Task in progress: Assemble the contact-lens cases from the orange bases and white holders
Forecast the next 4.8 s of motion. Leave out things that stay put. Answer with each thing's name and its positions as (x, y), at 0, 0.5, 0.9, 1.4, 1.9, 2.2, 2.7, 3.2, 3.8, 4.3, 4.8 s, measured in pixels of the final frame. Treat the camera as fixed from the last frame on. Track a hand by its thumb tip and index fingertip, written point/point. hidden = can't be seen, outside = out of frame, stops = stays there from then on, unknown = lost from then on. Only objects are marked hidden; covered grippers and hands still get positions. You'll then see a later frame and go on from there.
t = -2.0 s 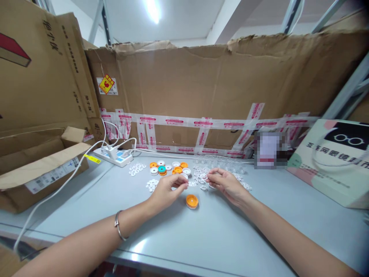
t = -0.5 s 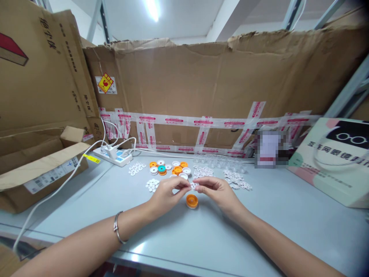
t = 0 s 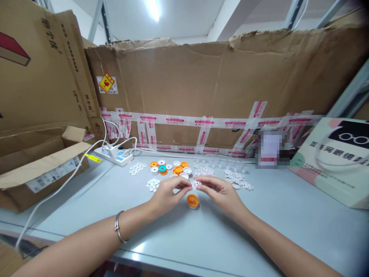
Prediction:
orange lens-case base: (193, 201) (193, 201) (193, 201) (193, 201) (192, 200) (191, 198) (190, 197) (191, 197) (191, 195) (191, 196) (191, 191)
white lens holder stem: (194, 185) (194, 188) (196, 189) (194, 185) (195, 190) (193, 191) (191, 192) (191, 192) (191, 192) (192, 191) (193, 187)
white lens basket flap: (197, 184) (197, 187) (199, 188) (196, 183) (195, 189) (193, 191) hidden hidden hidden hidden hidden
clear plastic case cup: hidden hidden hidden hidden hidden hidden hidden hidden (243, 166) (245, 166) (251, 156)
left hand: (190, 188)/(192, 188) (192, 190)/(193, 190) (192, 192)/(194, 192) (192, 192)/(193, 191) (197, 210)/(190, 200) (195, 206)/(191, 196) (194, 205)/(192, 195) (195, 206)/(194, 196) (193, 201)/(193, 196) (195, 204)/(194, 193) (194, 200)/(192, 187)
right hand: (197, 186)/(193, 182) (195, 191)/(193, 184) (194, 192)/(201, 186) (196, 185)/(197, 179) (193, 192)/(195, 187) (192, 194)/(194, 190) (192, 194)/(194, 196) (191, 194)/(194, 196) (239, 154)/(240, 154) (243, 166)/(242, 163) (249, 155)/(251, 150)

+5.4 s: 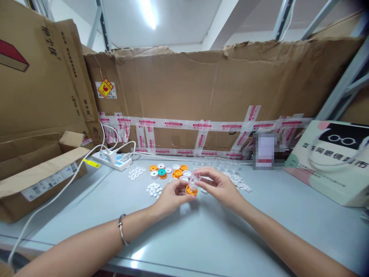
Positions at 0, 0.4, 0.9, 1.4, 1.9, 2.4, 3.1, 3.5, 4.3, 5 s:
clear plastic case cup: (194, 181) (193, 182) (192, 185) (195, 186) (194, 185) (196, 191) (194, 189) (193, 184) (194, 189) (196, 183)
left hand: (196, 199)/(192, 187) (196, 196)/(193, 187) (196, 197)/(194, 188) (198, 198)/(196, 190) (196, 193)/(200, 196) (200, 203)/(201, 200) (199, 200)/(198, 197) (198, 196)/(196, 193) (201, 200)/(194, 199) (197, 196)/(196, 184)
right hand: (197, 182)/(193, 177) (194, 185)/(191, 179) (193, 187)/(192, 183) (198, 183)/(198, 183) (202, 179)/(196, 179) (195, 191)/(200, 189) (195, 189)/(200, 189) (200, 190)/(194, 173) (196, 203)/(188, 183) (194, 197)/(193, 177)

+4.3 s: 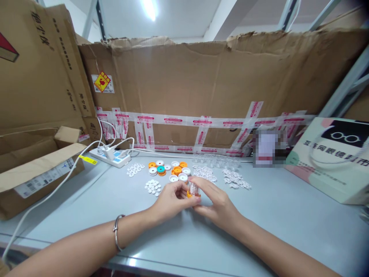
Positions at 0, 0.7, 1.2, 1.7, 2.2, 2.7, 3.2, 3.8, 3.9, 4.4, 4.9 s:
orange lens-case base: (193, 195) (194, 188) (191, 190) (191, 194) (194, 203) (188, 195) (194, 187) (196, 198) (196, 200) (192, 198) (194, 193)
white lens holder stem: (193, 189) (195, 181) (193, 182) (195, 187) (199, 194) (196, 192) (194, 179) (196, 189) (196, 191) (192, 190) (194, 184)
clear plastic case cup: (193, 187) (196, 180) (194, 181) (195, 186) (199, 194) (197, 191) (194, 177) (196, 187) (196, 189) (192, 188) (194, 183)
left hand: (201, 198)/(193, 196) (196, 194)/(196, 182) (192, 192)/(189, 182) (199, 196)/(199, 196) (194, 196)/(202, 204) (200, 200)/(202, 203) (196, 187)/(199, 186) (188, 199)/(199, 181) (188, 200)/(198, 183) (187, 196)/(195, 183) (188, 187)/(192, 169)
right hand: (195, 200)/(187, 181) (194, 195)/(193, 174) (198, 185)/(192, 174) (196, 186)/(191, 181) (205, 193)/(195, 190) (201, 194)/(191, 186) (194, 192)/(192, 167) (199, 201)/(196, 178) (199, 202)/(195, 179) (196, 202)/(191, 180) (195, 195)/(193, 181)

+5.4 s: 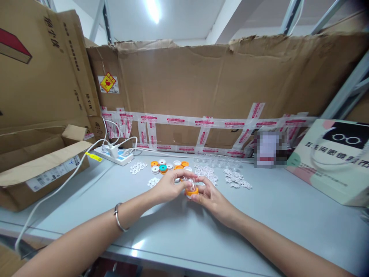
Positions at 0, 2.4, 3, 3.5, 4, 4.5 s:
orange lens-case base: (192, 192) hidden (308, 181) stops
white lens holder stem: (192, 185) hidden (311, 175) stops
clear plastic case cup: (192, 184) hidden (311, 173) stops
teal round cap: (163, 168) (163, 168) (165, 167) (166, 167) (199, 198) (199, 203)
left hand: (191, 184)/(197, 180) (171, 173)/(173, 175) (182, 180)/(185, 179) (161, 167)/(163, 170) (195, 197)/(195, 202) (172, 178)/(175, 178)

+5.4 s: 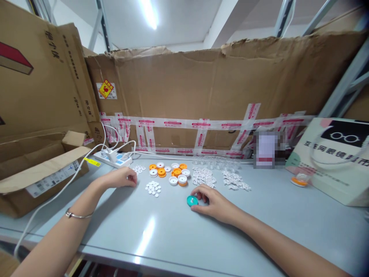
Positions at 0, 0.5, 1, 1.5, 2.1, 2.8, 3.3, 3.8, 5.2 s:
small white ring gear: hidden hidden (137, 181) (191, 194) (190, 195) (189, 196) hidden hidden (188, 196)
left hand: (136, 185)/(136, 187) (134, 183)/(136, 186) (134, 182)/(137, 183) (190, 194)/(189, 196) (189, 195)/(189, 198) (188, 201)/(191, 197) (188, 199)/(191, 199) (187, 199)/(190, 200) (162, 189)/(166, 194)
right hand: (193, 208)/(192, 200) (193, 206)/(191, 199) (193, 206)/(191, 199) (192, 205)/(189, 198) (191, 204)/(188, 197) (192, 201)/(190, 194) stops

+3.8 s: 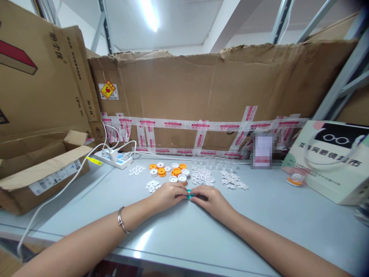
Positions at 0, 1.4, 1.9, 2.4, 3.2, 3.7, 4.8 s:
left hand: (187, 196)/(190, 198) (163, 187)/(167, 192) (184, 193)/(185, 197) (180, 197)/(184, 200) (177, 190)/(180, 196) (154, 193)/(157, 195) (188, 204)/(186, 191)

